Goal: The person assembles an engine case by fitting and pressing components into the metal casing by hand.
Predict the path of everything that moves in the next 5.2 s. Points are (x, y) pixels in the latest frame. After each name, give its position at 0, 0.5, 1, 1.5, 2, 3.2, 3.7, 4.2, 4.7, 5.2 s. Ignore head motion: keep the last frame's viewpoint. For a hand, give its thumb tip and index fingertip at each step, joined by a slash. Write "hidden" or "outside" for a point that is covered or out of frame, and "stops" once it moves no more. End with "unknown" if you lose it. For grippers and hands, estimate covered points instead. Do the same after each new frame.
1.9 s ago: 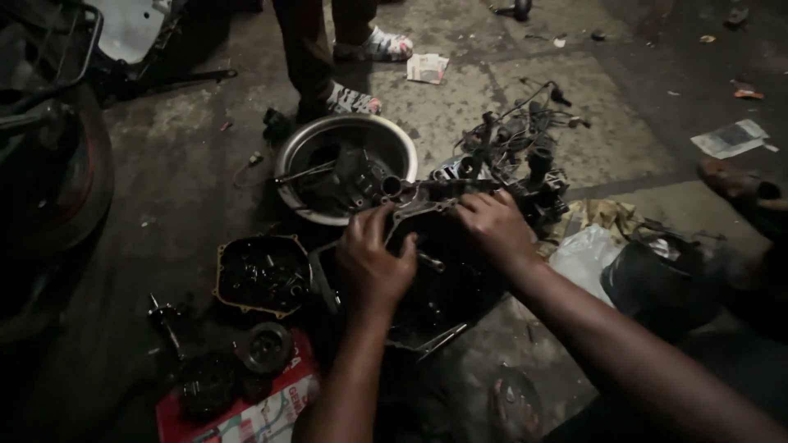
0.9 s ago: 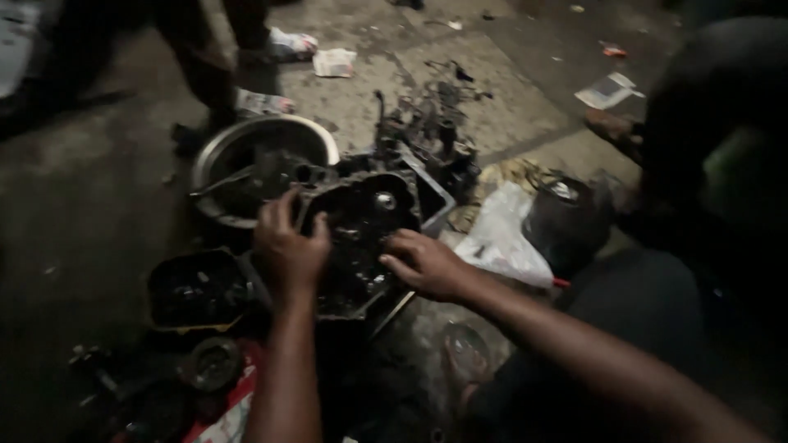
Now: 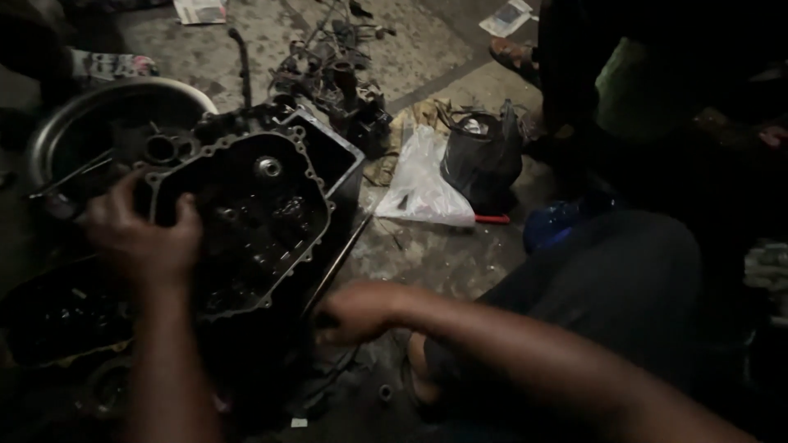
black open engine case half: (234, 215) (207, 231) (219, 229) (237, 225) (228, 225) (252, 207) (229, 222) (227, 227) (259, 222) (235, 224)
dark grey rag: (330, 363) (328, 374) (321, 390) (332, 371) (319, 388) (369, 333) (331, 358) stops
left hand: (183, 206)/(138, 185) (162, 213)/(125, 209) (175, 211)/(100, 191) (190, 207)/(122, 189) (185, 205)/(126, 186) (208, 192)/(145, 172) (193, 201)/(123, 177) (183, 204)/(122, 182) (204, 185)/(160, 179) (185, 192)/(134, 181)
right hand: (323, 342)/(313, 329) (350, 358)/(350, 345) (367, 389)/(372, 384) (386, 385)/(385, 383) (349, 395)/(339, 383) (338, 316)/(335, 300) (298, 329)/(289, 329) (235, 182)/(219, 166) (247, 181)/(244, 167) (228, 179)/(216, 161)

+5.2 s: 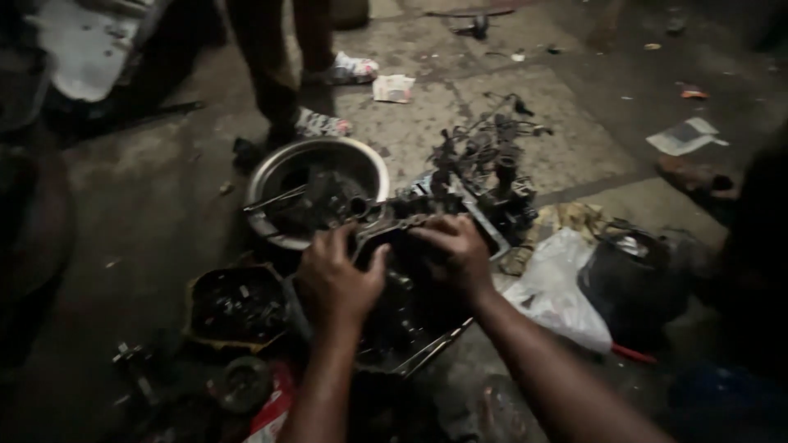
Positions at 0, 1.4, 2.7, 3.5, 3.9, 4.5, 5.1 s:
black open engine case half: (412, 289) (401, 295) (423, 263) (275, 368) (278, 397) (400, 289) (426, 304)
red cordless impact wrench: hidden hidden outside outside outside (510, 363) (517, 387)
left hand: (381, 249)/(349, 230) (373, 265)/(342, 241) (389, 228)/(349, 209) (223, 368)/(201, 363) (227, 405)/(193, 418) (356, 277)/(327, 249) (389, 273)/(355, 253)
right hand: (417, 247)/(415, 230) (447, 302)/(439, 272) (616, 393)/(621, 343) outside outside (542, 382)/(527, 361) (548, 271)/(517, 242)

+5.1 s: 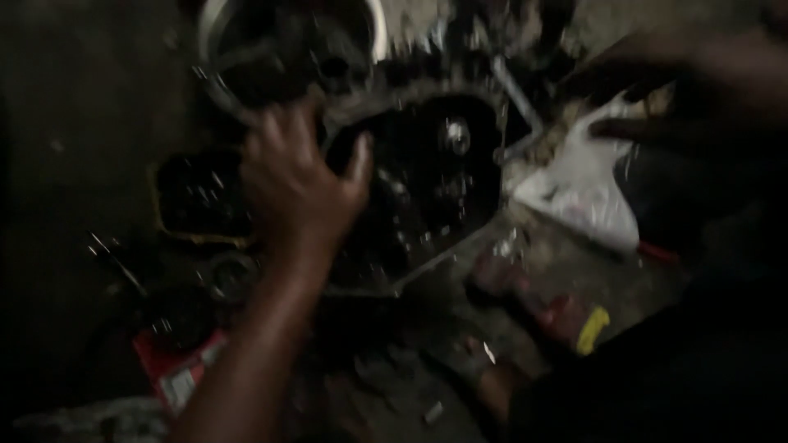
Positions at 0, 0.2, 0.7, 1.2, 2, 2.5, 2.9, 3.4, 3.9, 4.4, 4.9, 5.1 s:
black open engine case half: (412, 185) (415, 198) (422, 187) (420, 169) (409, 159) (410, 151) (394, 150) (407, 148) (405, 153) (415, 153) stops
left hand: (361, 138)/(306, 104) (362, 147)/(318, 108) (332, 155)/(329, 89) (346, 129)/(320, 73) (333, 125)/(318, 78) (336, 115)/(313, 70) (322, 111)/(308, 70) (327, 107)/(316, 66) (334, 113)/(317, 63) (350, 114)/(328, 62) (350, 113)/(323, 69) (349, 115)/(323, 70)
right hand: (598, 143)/(560, 96) (497, 178)/(471, 122) (422, 136)/(390, 116) (414, 101)/(370, 91) (380, 117)/(359, 103) (375, 99)/(358, 91) (388, 59)/(352, 84) (379, 75)/(365, 84) (397, 117)/(362, 95) (462, 88)/(448, 54) (449, 92)/(421, 68) (450, 87)/(425, 66)

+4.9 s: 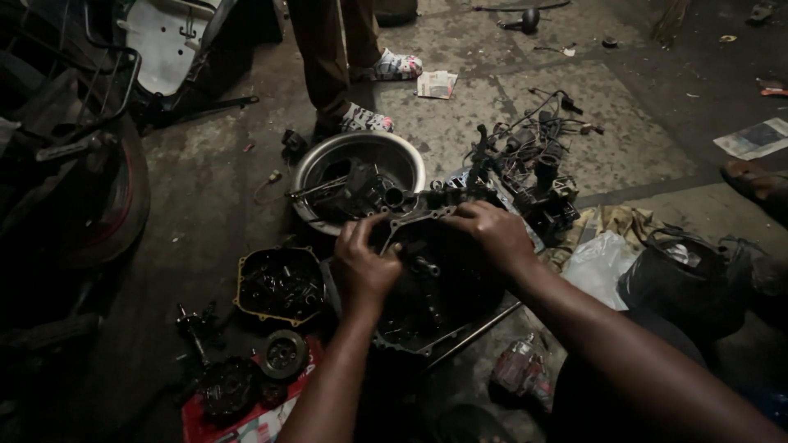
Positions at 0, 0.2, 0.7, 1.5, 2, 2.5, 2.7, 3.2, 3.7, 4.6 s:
left hand: (397, 245)/(382, 220) (395, 247)/(382, 220) (395, 246)/(383, 221) (394, 245)/(379, 221) (394, 247)/(380, 222) (393, 247)/(380, 222) (392, 248)/(378, 223) (392, 248)/(379, 222) (390, 247)/(378, 223) (382, 249)/(364, 224)
right hand: (462, 233)/(442, 219) (462, 230)/(445, 218) (440, 230)/(450, 215) (437, 307)/(426, 284) (425, 326)/(397, 301) (421, 326)/(401, 295) (423, 330)/(400, 298) (418, 325)/(398, 296) (425, 326)/(393, 301) (399, 328)/(387, 312)

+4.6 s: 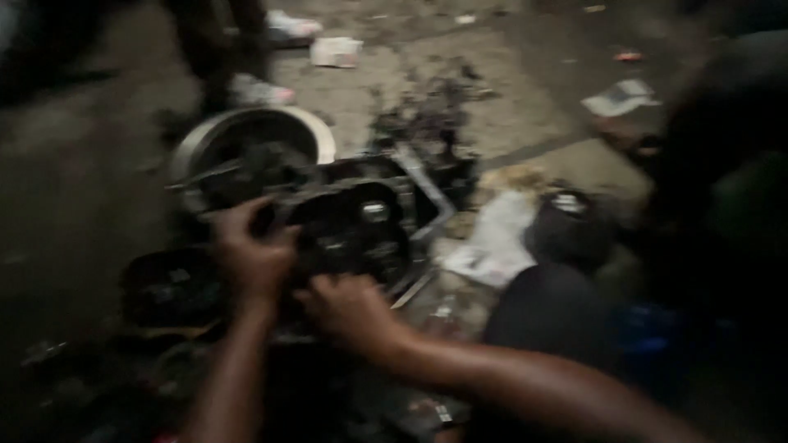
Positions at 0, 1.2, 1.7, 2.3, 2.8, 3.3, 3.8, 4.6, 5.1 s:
black open engine case half: (345, 246) (340, 224) (342, 225) (333, 240) (359, 242) (357, 243) (356, 245) (353, 243) (348, 241)
left hand: (293, 226)/(269, 199) (292, 216)/(274, 195) (292, 217)/(273, 195) (282, 228)/(261, 207) (305, 218)/(288, 188) (303, 218)/(286, 189) (303, 221)/(286, 192) (301, 219)/(284, 190) (296, 220)/(278, 191)
right hand: (319, 309)/(305, 293) (332, 309)/(310, 275) (334, 309)/(338, 286) (326, 316)/(306, 290) (343, 300)/(316, 275) (344, 301)/(324, 272) (352, 300)/(315, 275) (340, 303)/(314, 274) (333, 303)/(311, 276)

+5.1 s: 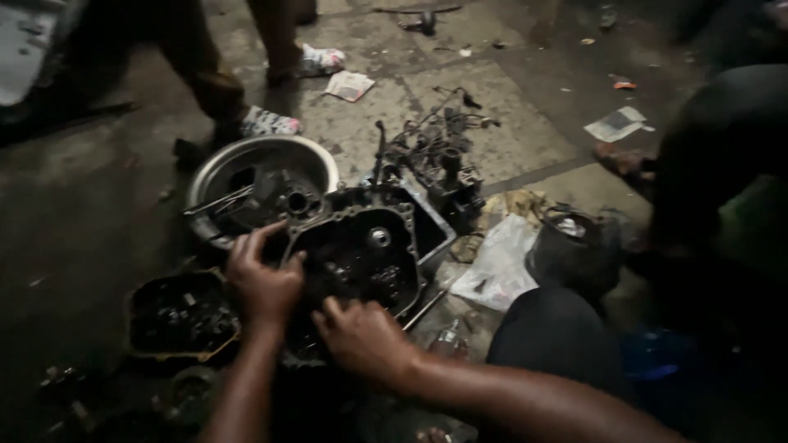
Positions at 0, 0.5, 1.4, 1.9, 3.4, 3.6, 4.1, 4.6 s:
black open engine case half: (351, 274) (348, 265) (354, 274) (358, 270) (358, 256) (352, 263) (365, 276) (365, 282)
left hand: (300, 256)/(282, 229) (301, 249)/(282, 226) (304, 256)/(286, 229) (309, 248)/(291, 222) (311, 250)/(293, 229) (304, 252)/(285, 229) (316, 256)/(300, 229) (314, 258)/(298, 232)
right hand: (337, 336)/(315, 310) (346, 340)/(317, 306) (350, 334)/(317, 314) (353, 322)/(319, 306) (364, 316)/(323, 311) (343, 327)/(316, 310) (353, 333)/(340, 312) (359, 334)/(322, 315)

